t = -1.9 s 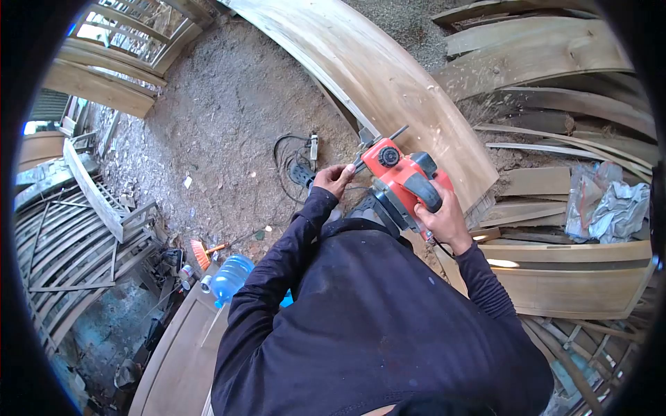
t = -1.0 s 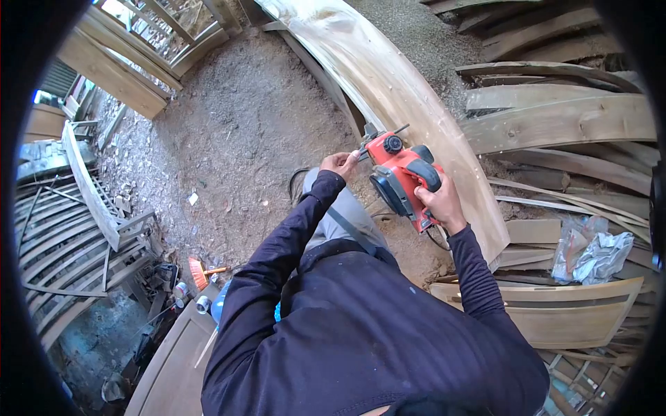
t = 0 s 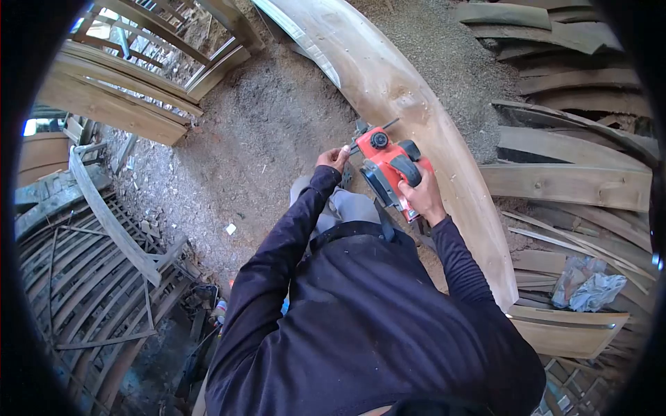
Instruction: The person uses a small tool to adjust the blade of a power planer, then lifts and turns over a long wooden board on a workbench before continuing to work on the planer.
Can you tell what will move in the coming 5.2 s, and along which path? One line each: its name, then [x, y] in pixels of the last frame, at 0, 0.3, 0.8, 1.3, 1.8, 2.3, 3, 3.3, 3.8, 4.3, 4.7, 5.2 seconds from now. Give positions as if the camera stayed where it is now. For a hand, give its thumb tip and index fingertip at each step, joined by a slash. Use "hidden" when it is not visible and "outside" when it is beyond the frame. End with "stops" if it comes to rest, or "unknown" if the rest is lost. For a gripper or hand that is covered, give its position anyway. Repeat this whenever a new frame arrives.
red electric power planer: [391, 168] [367, 134] [332, 88] [284, 41] [259, 13] outside [312, 285] [310, 303] [386, 315] [433, 335] [462, 357] [472, 363]
left hand: [348, 144]/[346, 151] [325, 115]/[325, 124] [299, 80]/[298, 91] [259, 41]/[263, 48] [239, 20]/[243, 26] [211, 1]/[215, 6] [333, 209]/[335, 202] [333, 237]/[340, 229] [376, 265]/[376, 259] [412, 309]/[409, 302] [449, 345]/[446, 337] [456, 351]/[452, 348]
right hand: [402, 180]/[404, 170] [375, 139]/[378, 130] [335, 88]/[340, 83] [281, 34]/[289, 28] [251, 7]/[260, 3] outside [277, 316]/[301, 315] [269, 333]/[294, 335] [368, 350]/[390, 345] [432, 364]/[444, 355] [459, 375]/[467, 367] [475, 380]/[480, 372]

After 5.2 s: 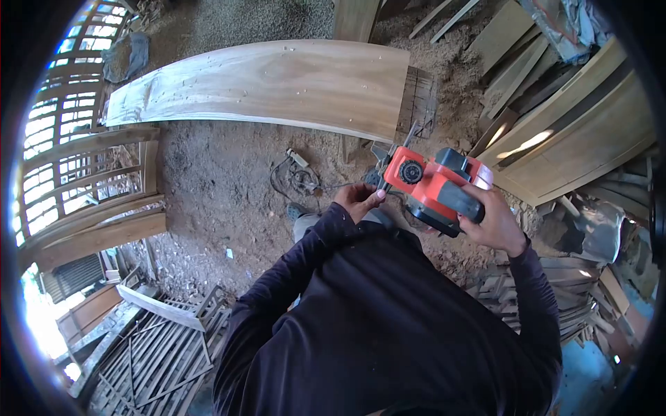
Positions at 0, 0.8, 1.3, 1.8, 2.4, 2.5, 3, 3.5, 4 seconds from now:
red electric power planer: [432, 188] [401, 158] [336, 139] [260, 120] [209, 111] [202, 110] [169, 119] [150, 120] [137, 123]
left hand: [382, 190]/[380, 193] [352, 174]/[355, 176] [299, 158]/[306, 161] [244, 140]/[252, 141] [200, 126]/[210, 130] [195, 126]/[205, 129] [169, 132]/[176, 133] [148, 132]/[154, 134] [136, 133]/[141, 134]
right hand: [466, 217]/[462, 192] [430, 170]/[427, 154] [347, 146]/[345, 131] [257, 121]/[257, 113] [198, 110]/[199, 105] [189, 110]/[191, 106] [157, 119]/[160, 113] [142, 121]/[145, 115] [131, 124]/[134, 117]

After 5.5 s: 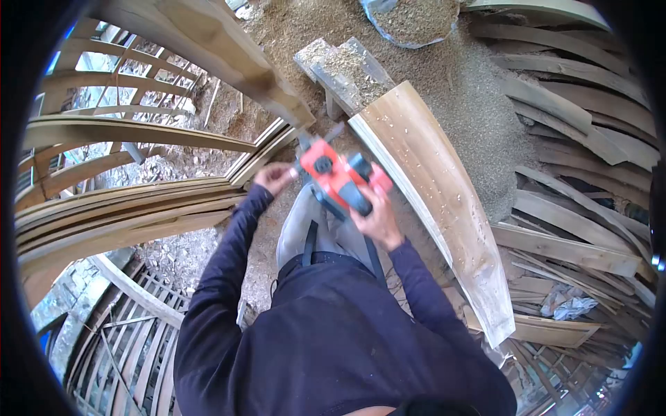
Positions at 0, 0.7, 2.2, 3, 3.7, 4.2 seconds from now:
red electric power planer: [339, 182] [421, 306] [443, 354] [473, 338] [473, 328] [475, 332]
left hand: [294, 171]/[293, 166] [355, 290]/[363, 292] [416, 294]/[422, 289] [459, 332]/[457, 331] [459, 320]/[458, 317] [463, 322]/[460, 319]
right hand: [354, 204]/[358, 187] [407, 317]/[412, 317] [438, 361]/[441, 360] [477, 348]/[478, 343] [477, 335]/[477, 332] [478, 338]/[478, 336]

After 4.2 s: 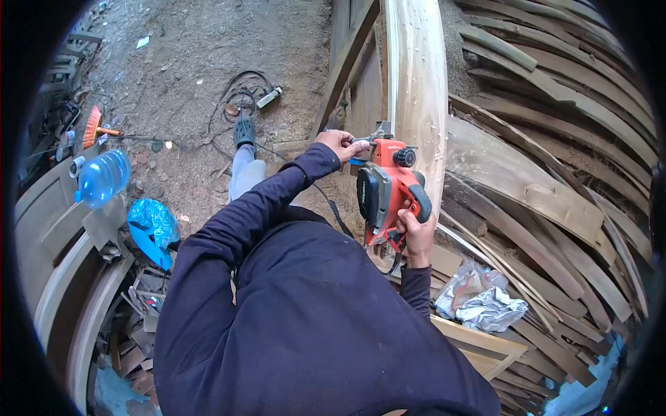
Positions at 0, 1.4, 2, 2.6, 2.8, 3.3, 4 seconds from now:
red electric power planer: [393, 189] [335, 274] [297, 295] hidden hidden hidden hidden
left hand: [363, 142]/[354, 145] [305, 131]/[300, 128] outside/[262, 2] unknown
right hand: [404, 208]/[405, 201] [330, 340]/[342, 332] outside unknown

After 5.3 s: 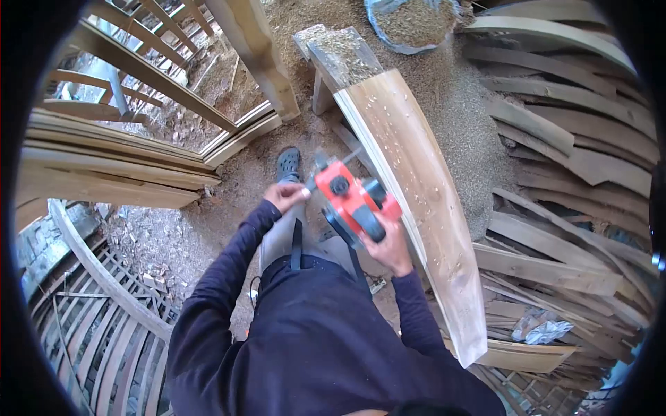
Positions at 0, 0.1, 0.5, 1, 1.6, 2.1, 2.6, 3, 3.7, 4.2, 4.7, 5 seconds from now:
red electric power planer: [352, 205] [370, 245] [400, 331] [382, 371] [408, 380] [456, 371] [459, 361] [455, 349] [450, 306] [432, 262] [410, 221] [396, 197]
left hand: [305, 192]/[306, 186] [325, 230]/[323, 224] [369, 316]/[360, 306] [354, 350]/[353, 345] [386, 364]/[384, 359] [441, 362]/[437, 359] [442, 354]/[437, 351] [439, 340]/[434, 338] [430, 294]/[424, 290] [408, 246]/[403, 245] [386, 205]/[382, 207] [368, 181]/[364, 184]
right hand: [364, 231]/[367, 213] [381, 273]/[384, 256] [405, 352]/[411, 341] [385, 395]/[392, 387] [409, 400]/[415, 394] [461, 384]/[465, 377] [465, 372]/[467, 366] [461, 359]/[463, 355] [456, 312]/[456, 308] [441, 268]/[440, 264] [420, 227]/[419, 224] [405, 203]/[404, 199]

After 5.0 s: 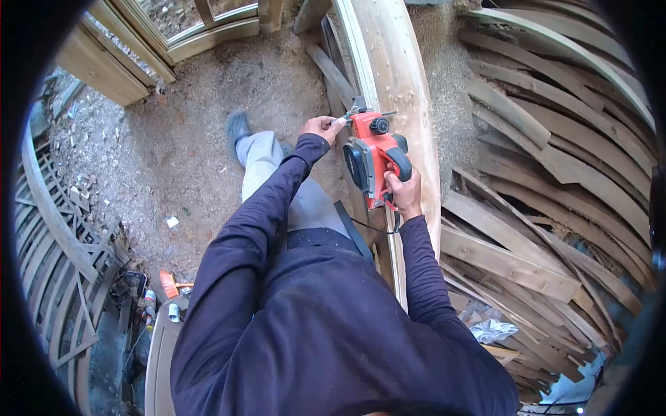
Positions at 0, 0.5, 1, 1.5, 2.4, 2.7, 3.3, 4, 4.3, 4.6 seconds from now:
red electric power planer: [377, 157] [357, 74] [338, 12] outside [314, 313] [301, 353] [318, 378] [357, 381] [375, 378] [390, 374]
left hand: [343, 117]/[336, 119] [321, 43]/[315, 50] outside/[302, 0] outside [282, 288]/[274, 272] [277, 328]/[272, 314] [303, 361]/[300, 354] [350, 371]/[346, 364] [369, 365]/[366, 359] [377, 362]/[373, 358]
right hand: [388, 171]/[388, 165] [368, 84]/[369, 79] [347, 13]/[349, 11] outside [319, 339]/[331, 327] [299, 375]/[311, 366] [315, 396]/[325, 392] [354, 393]/[360, 388] [374, 390]/[379, 385] [394, 386]/[398, 382]

